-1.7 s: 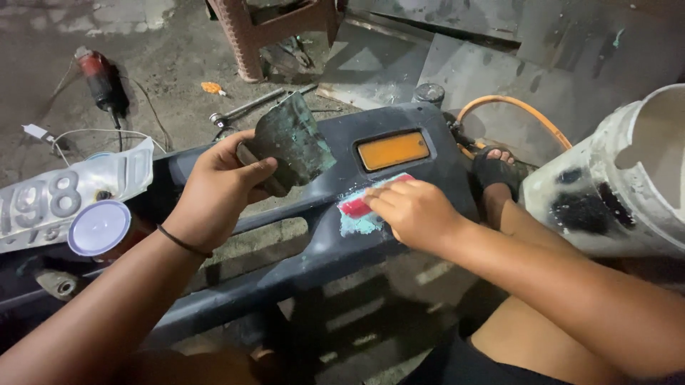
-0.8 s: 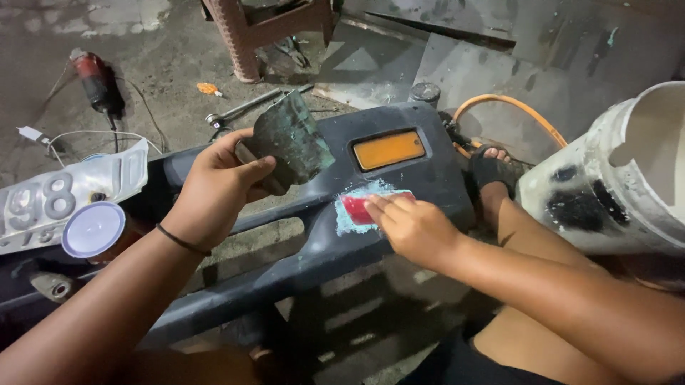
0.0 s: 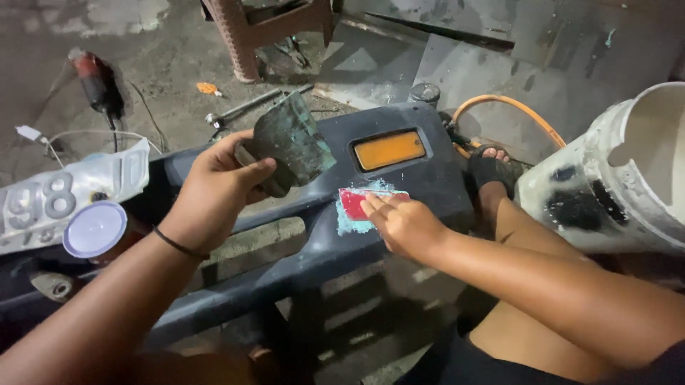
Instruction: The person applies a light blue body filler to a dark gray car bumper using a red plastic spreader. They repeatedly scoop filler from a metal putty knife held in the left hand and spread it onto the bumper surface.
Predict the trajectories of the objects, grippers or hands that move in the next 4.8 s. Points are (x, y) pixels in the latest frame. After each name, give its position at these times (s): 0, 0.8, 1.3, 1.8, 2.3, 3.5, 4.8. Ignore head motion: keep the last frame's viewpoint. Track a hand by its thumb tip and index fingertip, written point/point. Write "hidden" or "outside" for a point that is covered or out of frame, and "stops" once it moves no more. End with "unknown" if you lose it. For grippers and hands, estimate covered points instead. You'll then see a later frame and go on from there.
red plastic spreader: (374, 205) (372, 210) (384, 219) (376, 214) (372, 207) (376, 216) (366, 193)
right hand: (377, 221)/(363, 206) (382, 224)/(361, 217) (382, 231)/(376, 227) (368, 228)/(363, 220) (373, 221)/(366, 217) (369, 231)/(363, 223) (359, 204)/(356, 199)

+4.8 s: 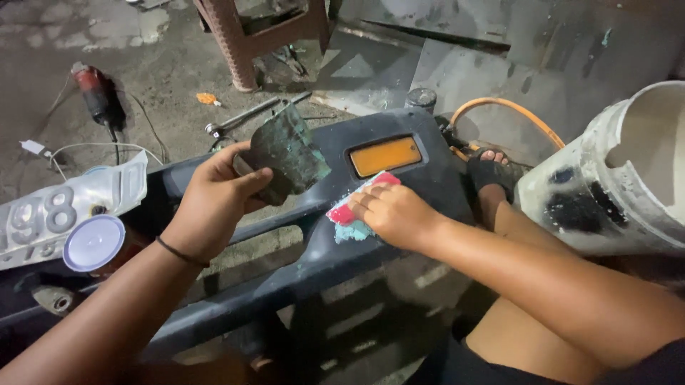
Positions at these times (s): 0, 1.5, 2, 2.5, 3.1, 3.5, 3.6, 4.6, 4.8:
red plastic spreader: (363, 199) (391, 133) (382, 150) (388, 161) (380, 161) (366, 155) (373, 154) (333, 222) (333, 215)
metal putty knife: (285, 154) (295, 148) (298, 145) (304, 149) (291, 157) (223, 234) (217, 235) (249, 265) (260, 266)
left hand: (270, 170)/(274, 145) (277, 171)/(272, 138) (279, 169)/(273, 138) (276, 176)/(270, 143) (262, 185)/(252, 148) (192, 271)/(187, 244) (188, 267)/(173, 236) (226, 274)/(232, 242) (235, 273)/(242, 235)
right hand: (356, 210)/(353, 205) (385, 146)/(386, 145) (386, 156)/(366, 136) (389, 170)/(367, 145) (402, 184)/(370, 148) (384, 163)/(367, 140) (387, 158)/(381, 134) (335, 210)/(311, 183) (337, 205)/(316, 172)

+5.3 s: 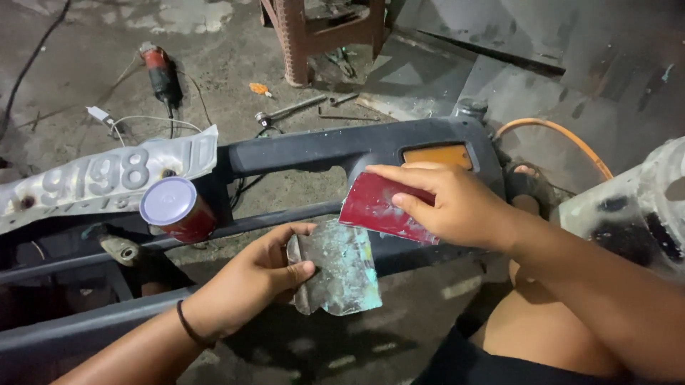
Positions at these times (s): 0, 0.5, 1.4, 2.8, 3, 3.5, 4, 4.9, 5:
red plastic spreader: (391, 209) (380, 233) (412, 207) (516, 250) (515, 254) (520, 243) (475, 223) (476, 219) (471, 212)
metal putty knife: (335, 268) (321, 254) (306, 248) (282, 294) (283, 299) (282, 293) (275, 327) (393, 222) (392, 206)
left hand: (312, 264)/(320, 233) (297, 254)/(305, 226) (287, 250)/(291, 224) (276, 274)/(282, 272) (276, 278)/(280, 280) (273, 274)/(276, 269) (258, 318)/(261, 311) (390, 199)/(396, 191) (380, 191)/(390, 180)
right hand: (398, 197)/(371, 167) (385, 222)/(350, 200) (441, 210)/(408, 200) (513, 246)/(512, 251) (517, 240)/(515, 245) (517, 233)/(513, 237) (481, 210)/(461, 205) (482, 203)/(473, 187) (480, 198)/(474, 183)

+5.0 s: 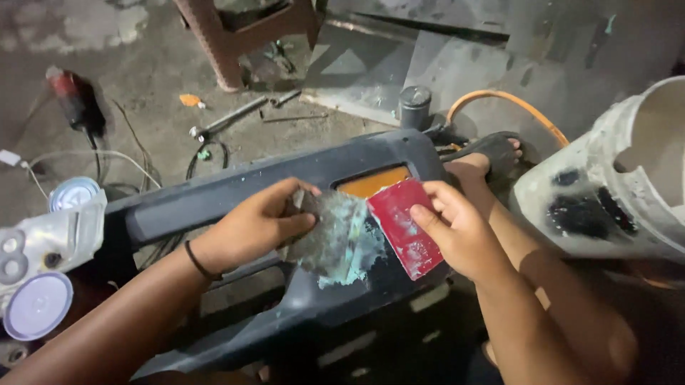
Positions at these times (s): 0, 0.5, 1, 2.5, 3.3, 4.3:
red plastic spreader: (407, 227) (362, 256) (373, 282) (374, 272) (362, 241) (377, 280)
metal putty knife: (324, 231) (255, 195) (284, 191) (275, 221) (276, 230) (270, 230)
left hand: (308, 217)/(321, 201) (237, 190)/(237, 170) (265, 185)/(268, 164) (261, 211)/(268, 193) (261, 220)/(267, 203) (259, 220)/(267, 204)
right hand: (414, 211)/(407, 193) (369, 263)/(352, 259) (385, 289)/(361, 282) (384, 275)/(362, 270) (368, 242)/(347, 241) (392, 285)/(364, 282)

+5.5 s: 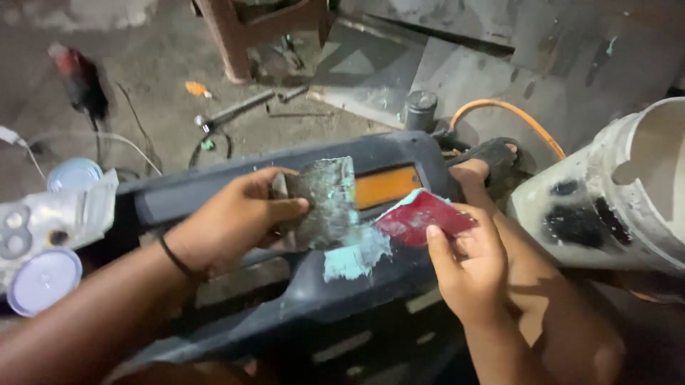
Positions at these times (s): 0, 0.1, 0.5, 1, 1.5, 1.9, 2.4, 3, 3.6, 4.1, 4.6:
red plastic spreader: (424, 218) (422, 214) (404, 246) (398, 254) (351, 258) (360, 282) (429, 258) (363, 256) (376, 264) (352, 258) (371, 276)
metal putty knife: (316, 204) (329, 200) (338, 206) (338, 202) (286, 179) (282, 156) (295, 206) (256, 223) (279, 225) (279, 202) (286, 225)
left hand: (306, 204)/(307, 188) (316, 201)/(320, 187) (321, 209)/(317, 195) (315, 206)/(306, 183) (285, 182)/(286, 163) (272, 164)/(265, 123) (292, 214)/(282, 160) (259, 234)/(256, 206) (271, 226)/(272, 211) (266, 199)/(267, 182) (275, 223)/(282, 208)
right hand: (433, 230)/(443, 212) (428, 235)/(442, 212) (401, 257)/(404, 228) (390, 259)/(394, 230) (363, 262)/(347, 257) (389, 297)/(365, 279) (458, 280)/(433, 238) (383, 252)/(362, 259) (370, 288)/(359, 281) (339, 278)/(326, 264) (385, 276)/(379, 283)

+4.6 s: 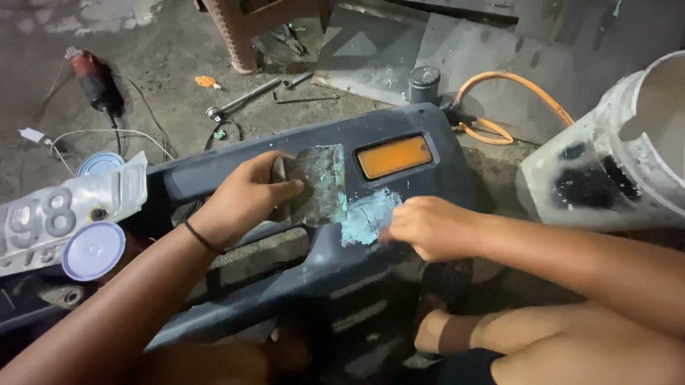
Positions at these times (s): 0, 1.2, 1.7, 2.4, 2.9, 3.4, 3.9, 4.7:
red plastic spreader: (389, 234) (372, 211) (385, 231) (383, 240) (421, 149) (417, 140) (417, 155) (398, 163)
metal putty knife: (309, 186) (292, 184) (297, 189) (296, 179) (327, 160) (323, 134) (328, 134) (316, 120)
left hand: (300, 183)/(304, 172) (279, 178)/(284, 174) (283, 186)/(290, 178) (284, 175)/(288, 166) (306, 169)/(303, 156) (298, 153)/(273, 133) (302, 149)/(284, 134) (287, 143)/(262, 121)
right hand: (401, 233)/(396, 240) (365, 229)/(353, 225) (400, 232)/(384, 232) (381, 247)/(374, 247) (426, 163)/(432, 132) (411, 154)/(399, 121) (420, 165)/(400, 130) (420, 177)/(396, 148)

